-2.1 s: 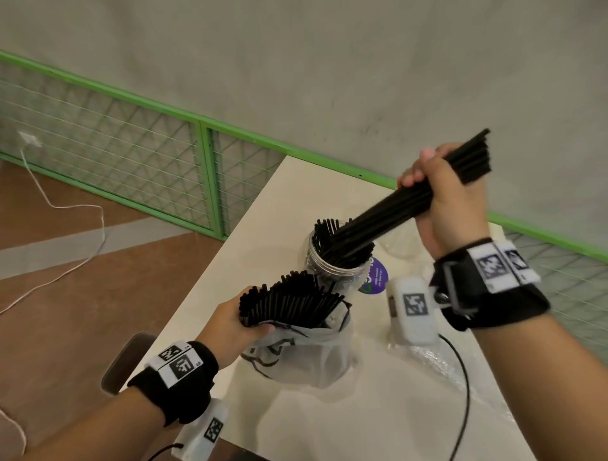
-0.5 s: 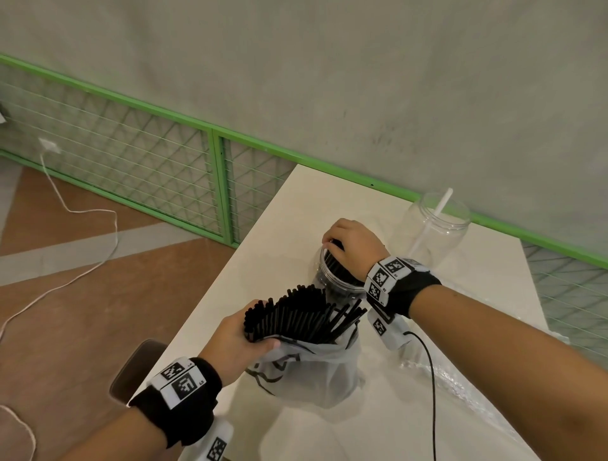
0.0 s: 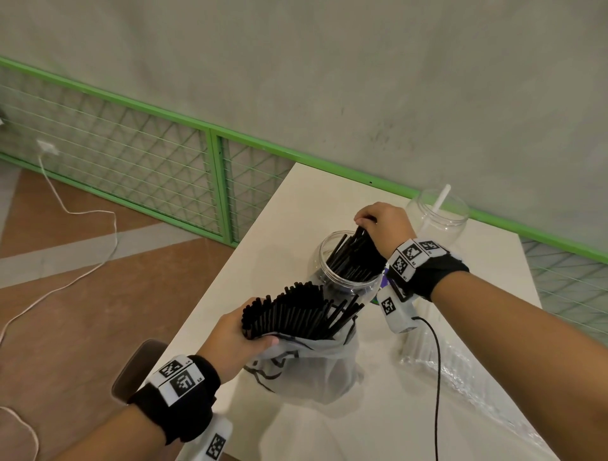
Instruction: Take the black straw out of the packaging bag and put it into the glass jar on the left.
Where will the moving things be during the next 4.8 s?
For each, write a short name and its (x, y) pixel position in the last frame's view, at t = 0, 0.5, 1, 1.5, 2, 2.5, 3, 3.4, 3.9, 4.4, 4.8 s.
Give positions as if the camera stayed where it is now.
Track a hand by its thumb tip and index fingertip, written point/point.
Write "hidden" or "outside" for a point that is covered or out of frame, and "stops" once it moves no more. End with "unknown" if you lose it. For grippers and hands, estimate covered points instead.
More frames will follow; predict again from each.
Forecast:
bundle of black straws: hidden hidden hidden hidden hidden hidden (333, 315) (348, 311) (433, 222) hidden hidden
right hand: (361, 218)/(357, 220) (353, 230)/(350, 214) (330, 249)/(336, 234) (339, 239)/(339, 238) (348, 220)/(351, 212) (320, 337)/(324, 309) (299, 341)/(319, 317) (320, 303)/(336, 307) (456, 152)/(460, 160) (372, 221)/(400, 205) (296, 337)/(315, 295)

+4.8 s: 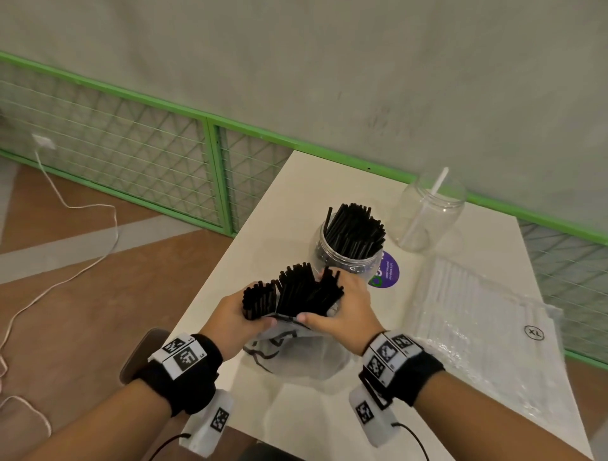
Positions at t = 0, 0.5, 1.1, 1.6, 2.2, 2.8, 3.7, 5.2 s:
bundle of black straws: (318, 293) (323, 284) (387, 243) (391, 204) (370, 199) (359, 221) hidden hidden
frosted bag with black zipper: (299, 349) (300, 345) (307, 346) (304, 339) (302, 338) (301, 338) (300, 338) (289, 330)
right hand: (298, 315)/(316, 276) (302, 286)/(314, 270) (391, 203)/(404, 191) (413, 168)/(417, 168) (358, 170)/(378, 156) (362, 200)/(381, 171) (327, 221)/(327, 195) (298, 311)/(309, 276)

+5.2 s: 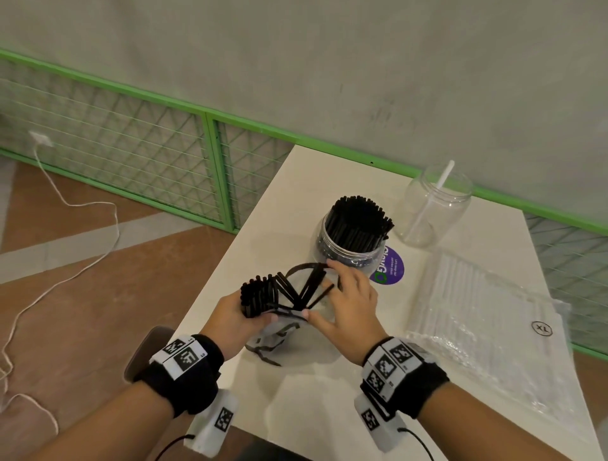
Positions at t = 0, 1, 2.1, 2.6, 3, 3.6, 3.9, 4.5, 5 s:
bundle of black straws: (258, 297) (278, 293) (306, 269) (405, 214) (416, 186) (405, 178) (447, 174) (420, 198) (382, 217)
frosted bag with black zipper: (295, 331) (300, 337) (305, 351) (329, 333) (336, 334) stops
left hand: (272, 316)/(271, 303) (288, 308)/(290, 296) (315, 319)/(307, 298) (306, 313)/(284, 262) (329, 267)/(340, 238) (339, 256)/(337, 252) (361, 259)/(332, 196) (349, 244)/(354, 208) (339, 229)/(345, 222)
right hand: (303, 312)/(313, 275) (256, 317)/(262, 286) (275, 275)/(287, 263) (390, 185)/(397, 188) (416, 152)/(423, 156) (392, 150)/(401, 148) (443, 140)/(454, 141) (429, 162)/(434, 167) (347, 217)/(351, 210)

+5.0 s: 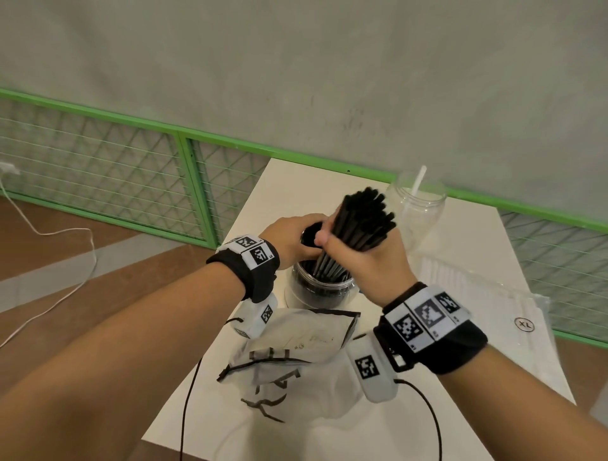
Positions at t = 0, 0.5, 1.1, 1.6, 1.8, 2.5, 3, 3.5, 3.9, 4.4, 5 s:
bundle of black straws: (351, 235) (361, 224) (333, 242) hidden hidden hidden hidden hidden hidden hidden hidden
frosted bag with black zipper: (300, 368) (300, 368) (300, 368) (300, 368) (300, 368) (300, 368) (300, 368) (300, 368) (300, 368) (309, 408) (311, 395)
glass jar of black straws: (323, 283) (323, 283) (323, 283) (323, 283) (323, 283) (323, 283) (326, 281) (315, 281) (315, 280) (311, 286) (311, 286)
left hand: (315, 245)/(320, 238) (324, 250)/(330, 221) (325, 277)/(318, 225) (335, 281)/(317, 223) (336, 278)/(323, 229) (331, 276)/(322, 229) (331, 276)/(314, 224) (321, 278)/(311, 226) (319, 291)/(290, 231) (306, 366)/(283, 344) (273, 361)/(296, 364)
right hand: (316, 237)/(319, 229) (339, 211)/(338, 216) (319, 224)/(322, 195) (312, 264)/(310, 229) (328, 244)/(313, 226) (331, 245)/(320, 238) (337, 263)/(374, 214) (315, 266)/(358, 209) (319, 267)/(343, 219) (336, 390)/(328, 386) (333, 372)/(328, 370)

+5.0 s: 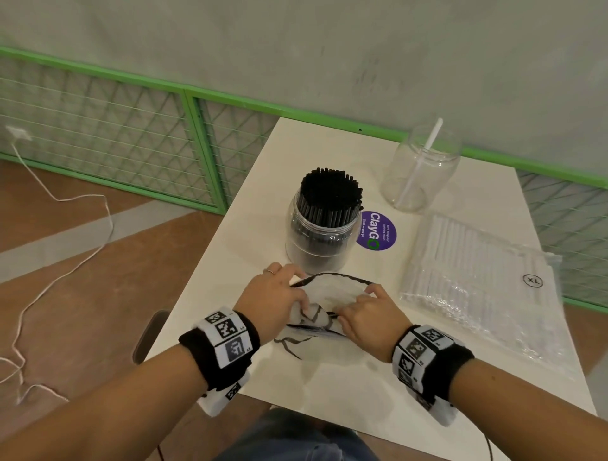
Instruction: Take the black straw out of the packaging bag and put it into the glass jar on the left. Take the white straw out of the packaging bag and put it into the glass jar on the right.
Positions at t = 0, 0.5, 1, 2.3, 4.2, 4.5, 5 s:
frosted bag with black zipper: (321, 318) (309, 315) (303, 309) (326, 295) (319, 288) (316, 310) (316, 310)
left hand: (285, 303)/(306, 307) (293, 331)/(294, 274) (282, 312)/(284, 264) (290, 291)/(287, 258) (328, 311)/(308, 287) (306, 287)/(295, 265) unknown
right hand: (341, 315)/(336, 315) (328, 314)/(317, 303) (295, 306)/(296, 300) (349, 217)/(345, 211) (374, 211)/(381, 176) (418, 182)/(429, 154) unknown

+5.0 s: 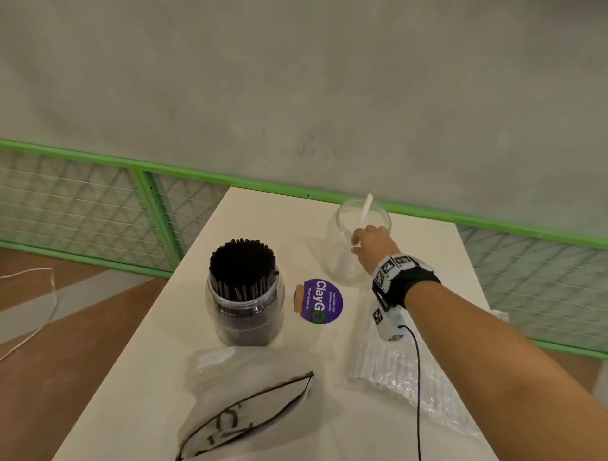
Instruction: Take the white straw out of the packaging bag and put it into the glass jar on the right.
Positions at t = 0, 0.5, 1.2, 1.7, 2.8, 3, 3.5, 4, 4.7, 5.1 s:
clear XL bag of white straws: (418, 366) (418, 366) hidden hidden (331, 362) (343, 377) (346, 364) (368, 372) (351, 360) (336, 364)

